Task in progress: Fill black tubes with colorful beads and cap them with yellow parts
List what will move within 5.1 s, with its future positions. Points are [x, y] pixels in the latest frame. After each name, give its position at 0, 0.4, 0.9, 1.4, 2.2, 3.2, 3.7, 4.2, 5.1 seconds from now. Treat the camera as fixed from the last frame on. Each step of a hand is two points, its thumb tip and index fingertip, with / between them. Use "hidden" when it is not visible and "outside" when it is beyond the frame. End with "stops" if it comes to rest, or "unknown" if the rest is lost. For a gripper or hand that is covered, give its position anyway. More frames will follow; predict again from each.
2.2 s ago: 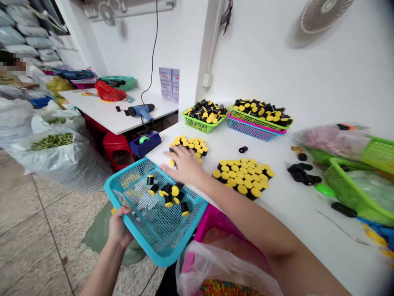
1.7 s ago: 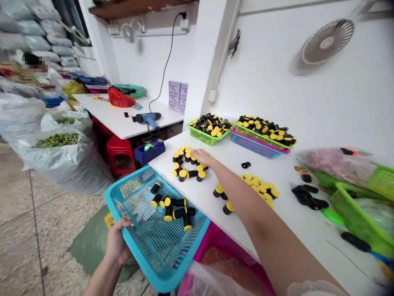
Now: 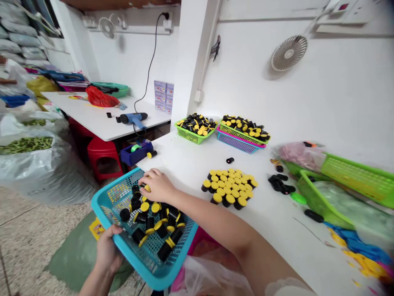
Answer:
large bunch of yellow-capped black tubes: [230, 187] [230, 187] [230, 187] [230, 187] [218, 185] [218, 177] [202, 176] [189, 178] [182, 175]
yellow-capped black tube: [151, 154] [152, 153] [147, 162] hidden hidden hidden hidden hidden hidden
left hand: [124, 230]/[124, 221] [124, 231]/[125, 221] [124, 231]/[126, 221] [125, 231]/[128, 215] [127, 234]/[129, 216] [126, 235]/[129, 217] stops
right hand: [141, 190]/[139, 186] [144, 165]/[144, 158] [147, 167]/[147, 164] [156, 188]/[150, 180] [203, 192]/[208, 181] [249, 168]/[242, 166] [215, 169]/[212, 167] [205, 171]/[201, 167] [190, 159]/[187, 159]

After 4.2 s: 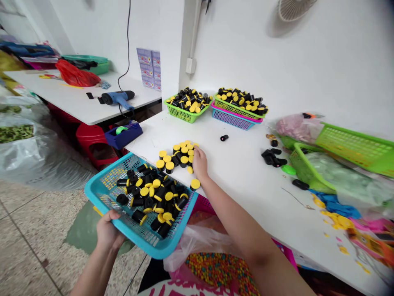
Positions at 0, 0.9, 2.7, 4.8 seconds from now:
blue plastic basket: [142, 203] [146, 203] [129, 222] hidden
large bunch of yellow-capped black tubes: [180, 158] [172, 155] hidden hidden
left hand: [121, 214]/[124, 198] [121, 215]/[123, 206] [53, 257]/[81, 205] unknown
right hand: [197, 150]/[193, 146] [180, 138]/[178, 139] [225, 204]/[204, 216] [223, 141]/[221, 141]

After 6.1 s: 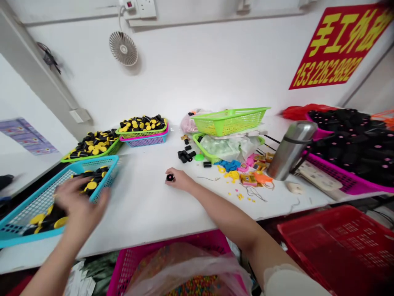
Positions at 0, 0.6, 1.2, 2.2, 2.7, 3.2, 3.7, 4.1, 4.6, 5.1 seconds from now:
black tube with pink dot: [170, 177] [168, 181] [166, 183] [174, 185] [175, 191] stops
black tube with pink dot: hidden hidden [188, 166] [168, 186] [169, 193] [165, 195] stops
black tube with pink dot: [207, 164] [207, 164] [207, 164] [192, 168] [183, 170] [169, 178] [167, 183] [166, 188] stops
black tube with pink dot: hidden hidden hidden hidden hidden hidden [178, 178] [174, 186] stops
left hand: [126, 186]/[117, 174] [171, 186]/[174, 173] [171, 189]/[173, 185] [177, 191]/[179, 181] [177, 198]/[181, 186] [171, 181]/[176, 173] [168, 189]/[175, 173] [159, 167]/[174, 169] [160, 169]/[174, 176] [169, 178]/[170, 174]
right hand: [166, 183]/[166, 175] [182, 173]/[172, 168] [187, 169]/[188, 163] [205, 164]/[203, 164] [184, 171]/[183, 167] [178, 165]/[178, 170] [177, 175]/[177, 174] [178, 160]/[179, 164] [173, 156]/[178, 153] [175, 183]/[172, 172]

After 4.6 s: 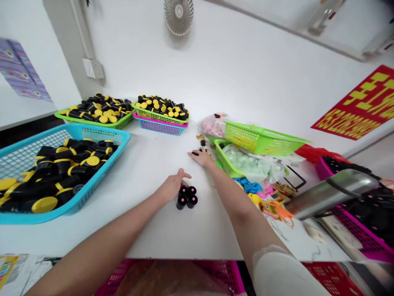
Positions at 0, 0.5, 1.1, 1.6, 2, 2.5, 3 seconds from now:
black tube with pink dot: hidden [192, 176] [198, 180] [189, 184] stops
black tube with pink dot: hidden hidden [193, 169] [193, 169] [192, 170] [171, 163] [176, 173]
black tube with pink dot: hidden hidden hidden [200, 174] [202, 175] [189, 175] [196, 174]
left hand: [182, 168]/[191, 179] [184, 179]/[183, 174] [182, 183]/[183, 175] [173, 174]/[181, 168] [196, 174]/[199, 171] [175, 167]/[175, 160] [176, 178]/[180, 168]
right hand: [188, 154]/[193, 152] [186, 186]/[185, 172] [193, 184]/[193, 180] [202, 176]/[196, 171] [201, 180]/[201, 172] [189, 176]/[189, 171] [196, 176]/[192, 166]

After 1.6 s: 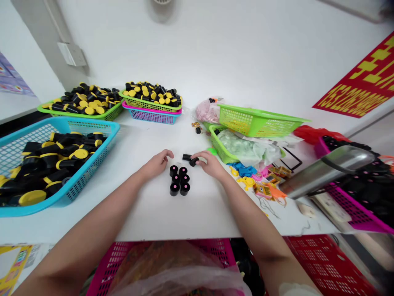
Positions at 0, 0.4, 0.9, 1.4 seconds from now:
black tube with pink dot: [187, 157] [186, 158] [164, 152] [170, 162]
black tube with pink dot: [194, 161] [197, 162] [183, 163] [191, 162]
left hand: [166, 163]/[175, 157] [190, 162]/[194, 158] [168, 156]/[168, 149] [170, 166]/[174, 157]
right hand: [197, 164]/[190, 159] [196, 168]/[195, 159] [183, 164]/[184, 159] [190, 164]/[186, 154]

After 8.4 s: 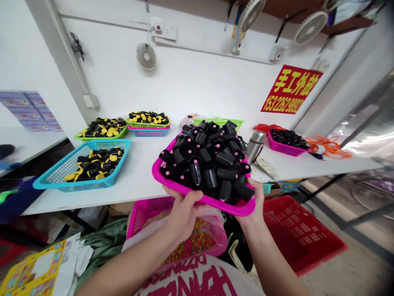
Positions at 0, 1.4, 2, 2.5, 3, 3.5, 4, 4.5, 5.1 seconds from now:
magenta basket of black tubes: [204, 167] [164, 141] [165, 143] [166, 142] [165, 140] [167, 137] stops
black tube with pink dot: hidden hidden hidden hidden hidden [172, 145] [162, 153] [164, 157] [169, 157]
black tube with pink dot: hidden hidden hidden hidden hidden [177, 138] [185, 151] [177, 156] [175, 158]
left hand: [202, 190]/[191, 176] [138, 139]/[142, 138] [140, 132]/[142, 134] [143, 125]/[142, 123] [186, 136]/[185, 132] [180, 133]/[177, 145] [162, 155]/[162, 149] [167, 155]/[167, 155] [167, 157]/[170, 156]

